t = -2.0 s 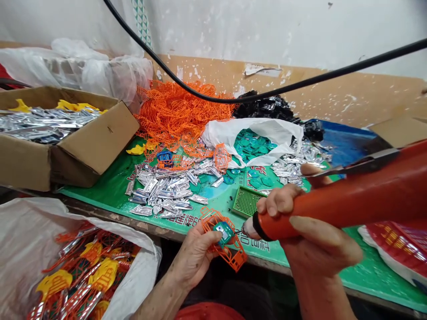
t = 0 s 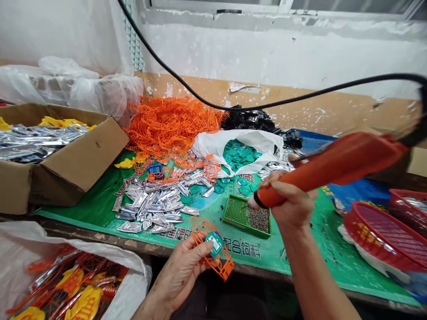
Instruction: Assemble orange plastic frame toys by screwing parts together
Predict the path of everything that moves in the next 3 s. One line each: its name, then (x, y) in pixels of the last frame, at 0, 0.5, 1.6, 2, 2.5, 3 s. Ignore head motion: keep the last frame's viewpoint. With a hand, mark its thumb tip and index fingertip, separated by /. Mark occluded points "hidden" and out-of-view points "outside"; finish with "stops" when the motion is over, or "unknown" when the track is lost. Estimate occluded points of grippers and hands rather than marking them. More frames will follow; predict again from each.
orange electric screwdriver: (327, 166) (276, 166) (277, 165) (300, 191) (294, 202) (294, 202)
left hand: (215, 241)/(216, 235) (215, 240)/(217, 234) (214, 234)/(215, 231) stops
right hand: (273, 184)/(281, 170) (250, 174)/(254, 174) (250, 173)/(255, 173) (267, 205)/(275, 184) (261, 222)/(269, 183) (256, 225)/(267, 191)

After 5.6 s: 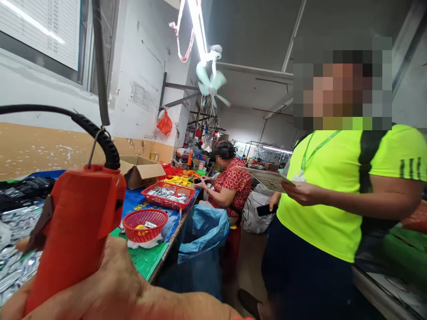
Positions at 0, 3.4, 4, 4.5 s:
orange electric screwdriver: (75, 236) outside outside outside
right hand: (284, 151)/(267, 159) outside outside unknown

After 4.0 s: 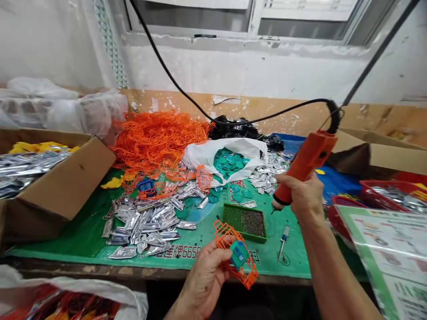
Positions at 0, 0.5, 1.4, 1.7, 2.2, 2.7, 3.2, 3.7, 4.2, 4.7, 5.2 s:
orange electric screwdriver: (304, 166) (293, 146) stops
orange plastic frame with teal insert: (238, 254) (226, 252) (211, 239) (214, 235) (208, 233) (220, 245) (227, 239) (232, 238) (240, 245) (238, 246) (234, 243)
small silver plastic piece: (249, 204) (249, 204) (249, 204) (249, 204) (250, 200) (243, 240) (232, 250) hidden hidden hidden hidden
left hand: (235, 250)/(236, 241) (222, 240)/(225, 235) (211, 237)/(206, 228) (213, 231)/(211, 223) (208, 228)/(204, 222) (219, 229)/(224, 232) (234, 253)/(241, 254) (225, 264)/(246, 248) (236, 268)/(250, 256) (238, 270)/(250, 258) (238, 264)/(241, 268)
right hand: (276, 172)/(289, 169) (243, 225)/(241, 216) (259, 200)/(259, 197) (251, 203)/(251, 198) (252, 202)/(251, 199) (249, 241)/(247, 240) (232, 253)/(231, 256) (243, 261)/(236, 262) (252, 270)/(248, 266) (251, 272)/(248, 270) (246, 266)/(239, 258)

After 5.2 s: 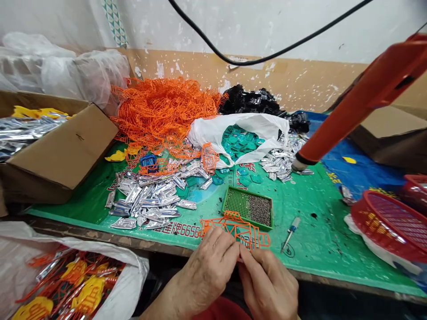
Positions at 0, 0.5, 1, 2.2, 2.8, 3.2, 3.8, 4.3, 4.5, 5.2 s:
orange plastic frame with teal insert: (235, 232) (235, 233) (235, 234) (230, 232) (232, 239) (234, 240) (240, 241) (236, 243) (238, 242) (237, 246)
left hand: (237, 255)/(239, 258) (223, 247)/(235, 232) (219, 248)/(230, 255) (214, 249)/(227, 247) (220, 262)/(235, 242) (222, 264)/(236, 242) (229, 263)/(243, 261) (230, 264)/(243, 264) (225, 263)/(241, 265) (227, 268)/(236, 276)
right hand: (246, 259)/(239, 249) (246, 251)/(239, 249) (248, 257)/(241, 251) (244, 254)/(235, 245) (238, 258)/(238, 256) (242, 261)/(242, 258) (248, 263)/(248, 259) (247, 265)/(244, 257) (253, 265)/(251, 249) (242, 268)/(244, 272)

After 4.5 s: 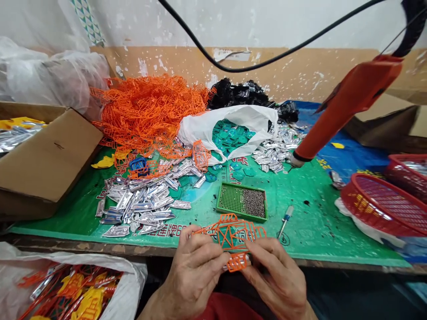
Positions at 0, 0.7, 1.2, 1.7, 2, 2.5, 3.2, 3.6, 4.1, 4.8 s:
orange electric screwdriver: (342, 109) (342, 109) (342, 109) (342, 109) (333, 99) (271, 125) (256, 145) (254, 147) (262, 142) (249, 140)
orange plastic frame with teal insert: (232, 238) (231, 241) (208, 261) (210, 253) (213, 258) (209, 249) (208, 233) (209, 235) (209, 235) (208, 239)
small silver plastic piece: hidden hidden (218, 241) (215, 239) (219, 243) (210, 233) (208, 221) stops
left hand: (219, 261)/(235, 260) (223, 264)/(232, 271) (222, 251)/(228, 259) (218, 244)/(224, 250) (224, 250)/(225, 253) (216, 233)/(218, 241) (215, 220)/(221, 221) (214, 223)/(222, 222) (219, 224)/(223, 222) (218, 227)/(223, 225)
right hand: (247, 259)/(243, 244) (237, 263)/(240, 267) (218, 245)/(215, 230) (308, 172)/(335, 153) (336, 106)/(317, 99) (239, 152)/(249, 134) (230, 173)/(239, 154) (230, 174)/(235, 170) (236, 171)/(241, 164) (228, 181)/(240, 141)

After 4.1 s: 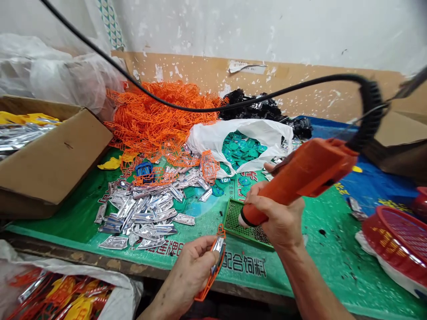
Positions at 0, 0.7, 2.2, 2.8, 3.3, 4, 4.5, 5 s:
orange electric screwdriver: (297, 178) hidden hidden (293, 180) (283, 183) hidden hidden hidden
orange plastic frame with teal insert: (214, 262) (213, 268) (207, 258) (209, 246) (210, 246) (205, 245) (197, 256) (196, 257)
small silver plastic piece: (218, 246) (218, 247) (210, 240) (202, 233) (207, 233) (207, 231) (204, 241) (203, 246)
left hand: (227, 251)/(231, 247) (225, 255)/(231, 252) (219, 246)/(220, 245) (210, 238)/(205, 237) (211, 238)/(209, 236) (205, 232)/(206, 237) (208, 231)/(205, 249) (209, 232)/(203, 250)
right hand: (252, 194)/(258, 188) (249, 214)/(265, 168) (263, 208)/(278, 177) (246, 200)/(253, 191) (243, 201)/(251, 184) (260, 203)/(271, 171) (228, 221)/(245, 170) (217, 222)/(231, 179)

